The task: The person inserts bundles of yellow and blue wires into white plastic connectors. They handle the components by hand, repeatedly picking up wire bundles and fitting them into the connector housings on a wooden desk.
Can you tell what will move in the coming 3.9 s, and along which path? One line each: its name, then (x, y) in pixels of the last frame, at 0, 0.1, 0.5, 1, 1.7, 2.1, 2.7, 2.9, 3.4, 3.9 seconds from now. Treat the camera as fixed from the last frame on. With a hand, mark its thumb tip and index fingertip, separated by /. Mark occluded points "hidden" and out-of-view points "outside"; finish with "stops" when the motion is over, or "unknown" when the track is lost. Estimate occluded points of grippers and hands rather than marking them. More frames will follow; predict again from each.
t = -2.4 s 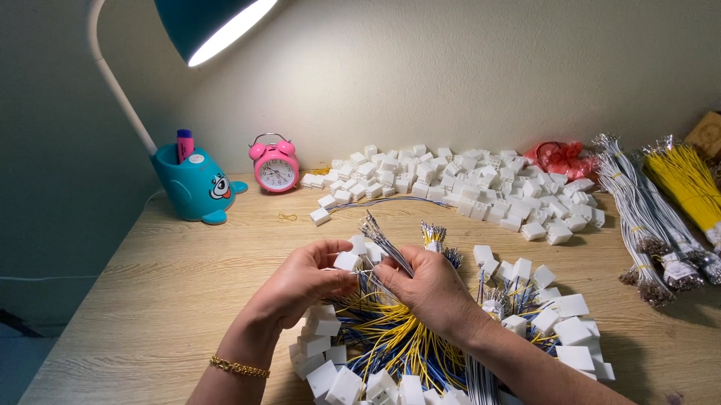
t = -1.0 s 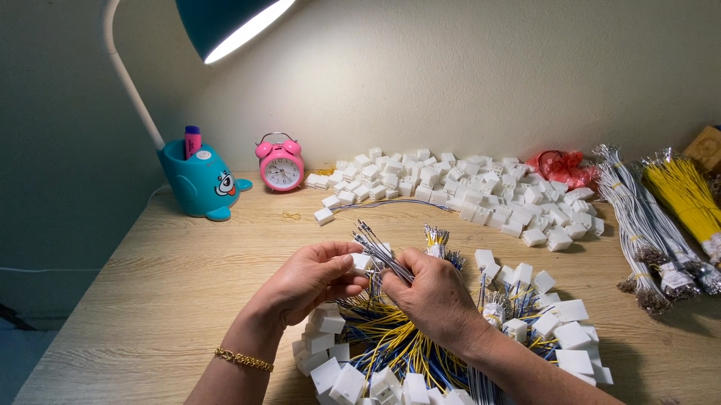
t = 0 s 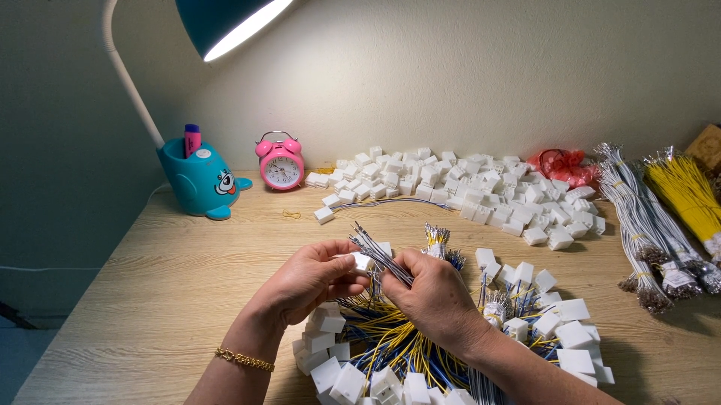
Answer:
bundle of grey wires with metal tips: (384, 259) (383, 259) (383, 261) (382, 262) (383, 257) (384, 257) (399, 248) (402, 246) (393, 251) (391, 254)
white plastic connector: (360, 262) (361, 262) (362, 263) (367, 267) (368, 265) (368, 266) (362, 261) (365, 265) (371, 271) (376, 269)
left hand: (355, 257)/(361, 259) (356, 258)/(362, 259) (359, 259)/(360, 263) (362, 263)/(367, 263) (367, 261)/(369, 258) (367, 263)/(368, 258) (360, 261)/(367, 251) (368, 254)/(373, 252) (372, 260)/(372, 264) (372, 265)/(373, 260)
right hand: (386, 275)/(397, 290) (386, 275)/(405, 289) (385, 274)/(403, 288) (378, 275)/(394, 289) (380, 269)/(394, 285) (382, 270)/(396, 283) (394, 265)/(402, 281) (396, 261)/(402, 278) (386, 268)/(387, 276) (386, 271)/(391, 282)

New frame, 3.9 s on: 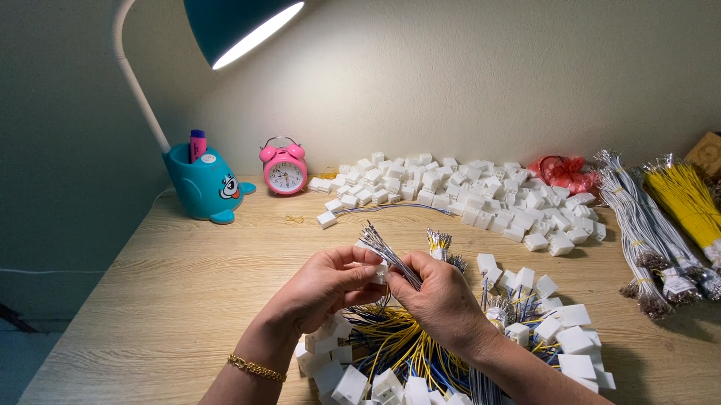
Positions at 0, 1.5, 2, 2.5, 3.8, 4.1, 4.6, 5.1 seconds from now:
bundle of grey wires with metal tips: (393, 259) (392, 258) (391, 258) (389, 264) (386, 270) (386, 269) (424, 232) (375, 257)
left hand: (375, 269)/(376, 264) (367, 268)/(375, 253) (369, 270)/(377, 255) (367, 269)/(374, 258) (370, 274)/(376, 262) (369, 272)/(378, 260) (364, 267)/(371, 252) (362, 269)/(370, 231)
right hand: (389, 275)/(394, 286) (390, 274)/(397, 284) (388, 273)/(397, 284) (390, 277)/(397, 288) (390, 283)/(402, 290) (386, 281)/(398, 292) (419, 247)/(408, 244) (367, 268)/(367, 276)

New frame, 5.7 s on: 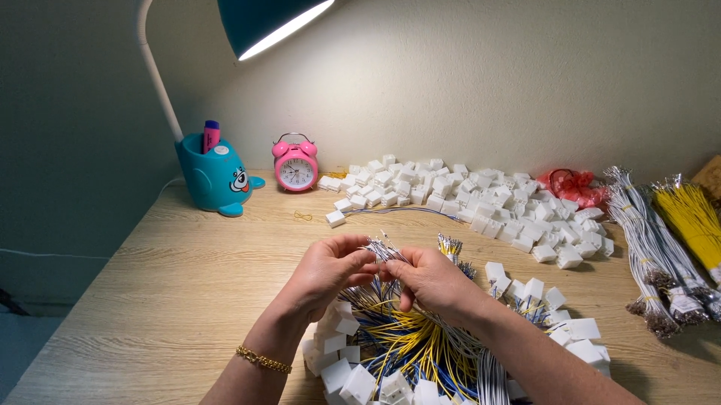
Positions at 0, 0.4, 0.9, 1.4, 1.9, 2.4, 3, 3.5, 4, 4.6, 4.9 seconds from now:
bundle of grey wires with metal tips: (389, 254) (388, 246) (395, 244) (401, 251) (394, 255) (391, 245) (389, 249) (393, 249) (404, 237) (385, 248) (383, 253)
white plastic connector: hidden hidden hidden hidden hidden (342, 264) (333, 270) (351, 270) (356, 260) (366, 250) (364, 257)
left hand: (372, 254)/(373, 238) (365, 251)/(371, 250) (369, 257)/(370, 259) (360, 259)/(362, 250) (349, 327)/(348, 312) (340, 261)/(340, 256) (331, 270)/(337, 266) (358, 260)/(352, 261) (354, 263)/(357, 258) (360, 256)/(361, 250) (353, 263)/(355, 247)
right hand: (386, 261)/(381, 272) (380, 255)/(384, 264) (371, 249)/(378, 255) (386, 256)/(393, 274) (382, 262)/(399, 277) (378, 255)/(389, 268) (380, 256)/(380, 271) (383, 255)/(382, 268) (390, 243)/(387, 254) (374, 256)/(371, 265) (374, 262)/(379, 274)

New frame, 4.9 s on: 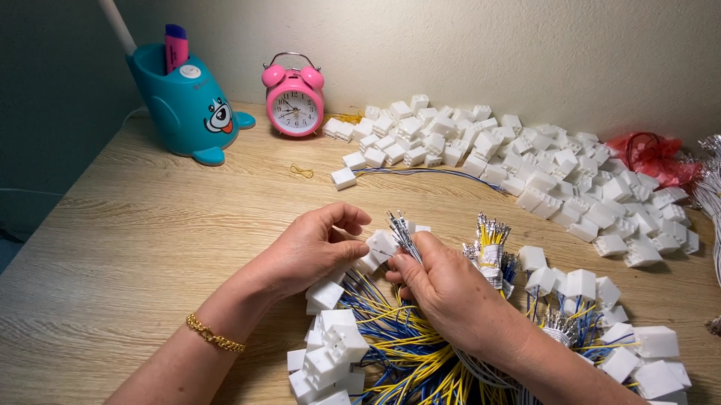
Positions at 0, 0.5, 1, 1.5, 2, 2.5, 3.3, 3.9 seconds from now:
bundle of grey wires with metal tips: (410, 245) (420, 238) (392, 256) (410, 243) (409, 245) (409, 246) (407, 247) (403, 252)
white plastic connector: hidden hidden hidden (344, 259) (344, 260) (353, 254) (355, 248) (358, 247)
left hand: (366, 250)/(369, 226) (362, 246)/(365, 245) (368, 249)/(377, 249) (347, 262)/(363, 254) (350, 261)/(355, 257) (346, 247)/(358, 240) (346, 245)/(358, 233) (351, 245)/(361, 232)
right hand: (396, 257)/(401, 273) (407, 249)/(410, 269) (378, 267)/(387, 283) (398, 250)/(405, 273) (398, 254)/(411, 274) (396, 255)/(414, 275) (397, 258)/(412, 280) (391, 264)/(417, 286)

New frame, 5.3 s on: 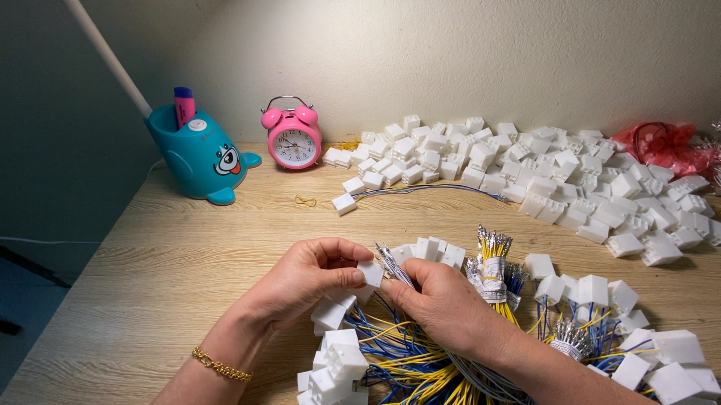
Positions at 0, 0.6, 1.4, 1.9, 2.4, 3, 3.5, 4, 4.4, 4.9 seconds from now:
bundle of grey wires with metal tips: (397, 270) (402, 269) (400, 270) (402, 268) (409, 262) (402, 269) (400, 270) (399, 269) (407, 259) (392, 270)
left hand: (364, 278)/(369, 259) (361, 272)/(364, 259) (364, 281)/(363, 262) (363, 276)/(371, 256) (360, 273)/(369, 257) (360, 274)/(370, 257) (362, 275)/(371, 258) (369, 278)/(378, 259) (370, 273)/(379, 255) (367, 272)/(374, 241)
right hand: (386, 282)/(411, 302) (387, 285)/(401, 298) (388, 286)/(413, 301) (389, 282)/(415, 299) (410, 279)/(431, 294) (399, 287)/(431, 300) (400, 287)/(429, 297) (396, 284)/(429, 298) (396, 271)/(425, 292) (384, 288)/(383, 304)

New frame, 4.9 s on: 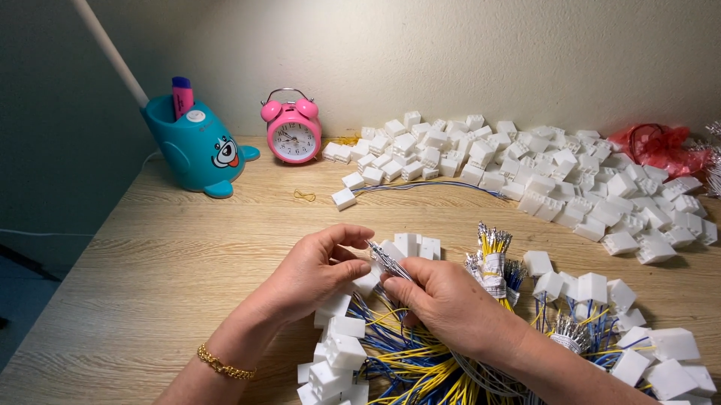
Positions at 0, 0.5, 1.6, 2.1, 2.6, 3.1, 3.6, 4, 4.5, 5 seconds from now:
bundle of grey wires with metal tips: (393, 266) (408, 261) (412, 252) (409, 255) (402, 270) (393, 276) (389, 274) (397, 267) (412, 258) (409, 263)
white plastic connector: hidden hidden (373, 277) (369, 276) (366, 279) (370, 289) (372, 292) (372, 289) (370, 286) (367, 280)
left hand: (368, 268)/(375, 237) (354, 293)/(374, 285) (373, 288)/(369, 275) (363, 284)/(379, 267) (367, 285)/(376, 275) (376, 279)/(376, 280) (382, 282)/(385, 284) (382, 280)/(379, 286) (370, 278)/(377, 278) (363, 280)/(380, 271)
right hand: (385, 284)/(384, 300) (398, 271)/(398, 292) (408, 265)/(397, 281) (402, 267)/(400, 289) (395, 286)/(414, 310) (392, 289)/(413, 310) (388, 289)/(412, 310) (392, 282)/(416, 306) (400, 275)/(405, 290) (404, 284)/(429, 295)

